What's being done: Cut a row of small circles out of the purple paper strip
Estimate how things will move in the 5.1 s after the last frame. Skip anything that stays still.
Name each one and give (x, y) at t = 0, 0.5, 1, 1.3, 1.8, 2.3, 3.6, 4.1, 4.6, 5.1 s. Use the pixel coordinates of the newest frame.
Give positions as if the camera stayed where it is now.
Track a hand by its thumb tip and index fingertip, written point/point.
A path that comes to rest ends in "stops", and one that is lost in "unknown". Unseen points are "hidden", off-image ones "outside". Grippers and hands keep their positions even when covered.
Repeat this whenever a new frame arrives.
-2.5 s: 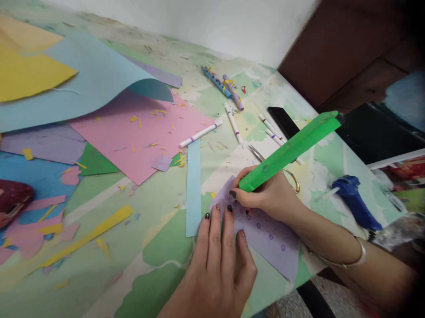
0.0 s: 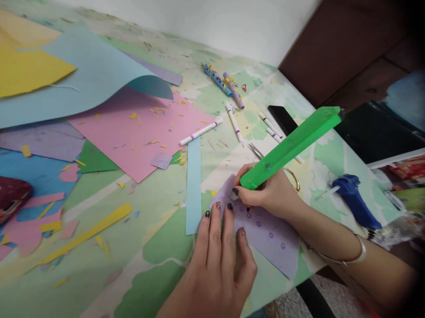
green utility knife: (290, 148) (299, 150) (312, 147) (303, 152) (299, 155) (298, 154) (309, 162) (317, 172) (323, 175) (326, 176)
right hand: (238, 195)/(236, 190) (234, 196)/(235, 193) (233, 189)/(243, 188) (231, 187)/(236, 181) (230, 194)/(235, 184) (228, 190)/(235, 189) (228, 191)/(235, 190) (230, 190)/(235, 194) stops

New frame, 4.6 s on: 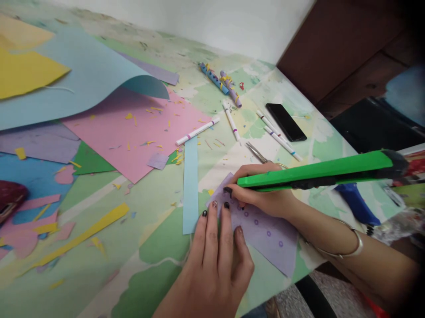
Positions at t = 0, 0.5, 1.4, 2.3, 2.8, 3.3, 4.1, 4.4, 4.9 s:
green utility knife: (319, 172) (322, 173) (322, 175) (323, 171) (326, 165) (381, 160) (370, 227) (355, 230) (338, 222)
purple paper strip with drawn circles: (254, 223) (254, 222) (254, 223) (254, 221) (254, 222) (264, 227) (253, 164) (242, 174) (241, 175)
left hand: (237, 259)/(238, 233) (236, 258)/(237, 234) (237, 261)/(239, 233) (236, 261)/(239, 233) (237, 265)/(240, 234) (232, 214)/(225, 189) (226, 240)/(231, 233) (235, 252)/(231, 236) (239, 244)/(236, 234)
right hand: (226, 185)/(231, 191) (228, 186)/(233, 192) (228, 185)/(231, 191) (227, 183)/(233, 191) (230, 175)/(236, 183) (284, 134)/(279, 145) (294, 149)/(288, 150) (256, 172)/(268, 173) (252, 173)/(265, 171)

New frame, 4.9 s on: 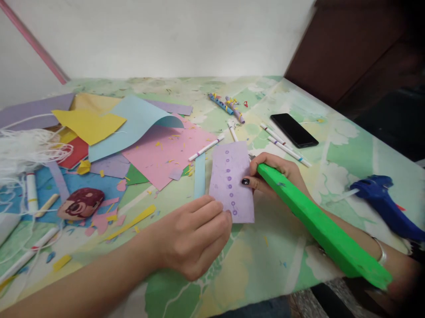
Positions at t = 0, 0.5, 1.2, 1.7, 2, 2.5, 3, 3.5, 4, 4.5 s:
green utility knife: (317, 221) (291, 206) (294, 170) (297, 174) (297, 175) (298, 174) (296, 173) (295, 174) stops
purple paper strip with drawn circles: (231, 182) (227, 182) (220, 176) stops
left hand: (225, 233)/(229, 230) (229, 222)/(229, 224) (236, 239)/(232, 215) (234, 240)/(235, 217) stops
right hand: (242, 180)/(254, 178) (243, 170)/(254, 168) (235, 192)/(235, 192) (237, 196)/(235, 195) (237, 198)/(235, 198) stops

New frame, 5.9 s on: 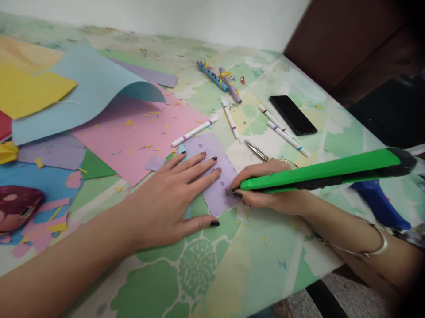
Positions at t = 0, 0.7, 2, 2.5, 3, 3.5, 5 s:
green utility knife: (325, 173) (325, 179) (379, 157) (307, 183) (286, 155) (291, 162) (303, 169)
purple paper strip with drawn circles: (214, 172) (214, 174) (183, 193) (167, 202) (167, 202) (166, 200) (170, 200)
left hand: (214, 218)/(221, 171) (220, 225)/(224, 175) (222, 211)/(210, 171) unknown
right hand: (240, 193)/(233, 192) (239, 193)/(234, 192) (275, 150)/(273, 151) (224, 192)/(220, 189) (220, 185)/(218, 184) (218, 188)/(216, 187) (220, 187)/(216, 187)

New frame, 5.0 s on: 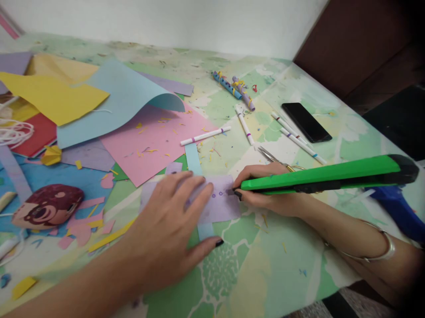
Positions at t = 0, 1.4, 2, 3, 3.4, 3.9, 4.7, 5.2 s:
green utility knife: (325, 177) (326, 183) (328, 185) (331, 186) (338, 197) (340, 196) (323, 177) (329, 184)
purple paper strip with drawn circles: (191, 202) (194, 211) (193, 217) (202, 234) (197, 241) (197, 241) (215, 245) (214, 245)
left hand: (219, 240)/(216, 193) (214, 229)/(218, 192) (213, 227)/(218, 191) (221, 246)/(221, 220) (224, 242)/(231, 206) (225, 243)/(232, 206) (223, 199)/(224, 186) (223, 194)/(223, 190)

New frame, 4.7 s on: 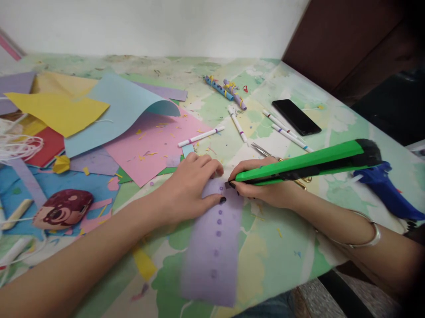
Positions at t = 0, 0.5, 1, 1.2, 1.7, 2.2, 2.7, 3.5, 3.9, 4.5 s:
green utility knife: (305, 165) (311, 171) (316, 171) (319, 176) (312, 170) (319, 175) (313, 173) (319, 181) (324, 184) (323, 198)
purple paper strip with drawn circles: (216, 237) (214, 235) (214, 234) (214, 234) (241, 235) (240, 235) (241, 236) (251, 232) stops
left hand: (220, 194)/(221, 182) (220, 189)/(220, 185) (218, 188)/(221, 184) (222, 192)/(221, 184) (229, 206)/(221, 191) (229, 205)/(225, 189) (227, 205)/(220, 189) (236, 242)/(225, 211) stops

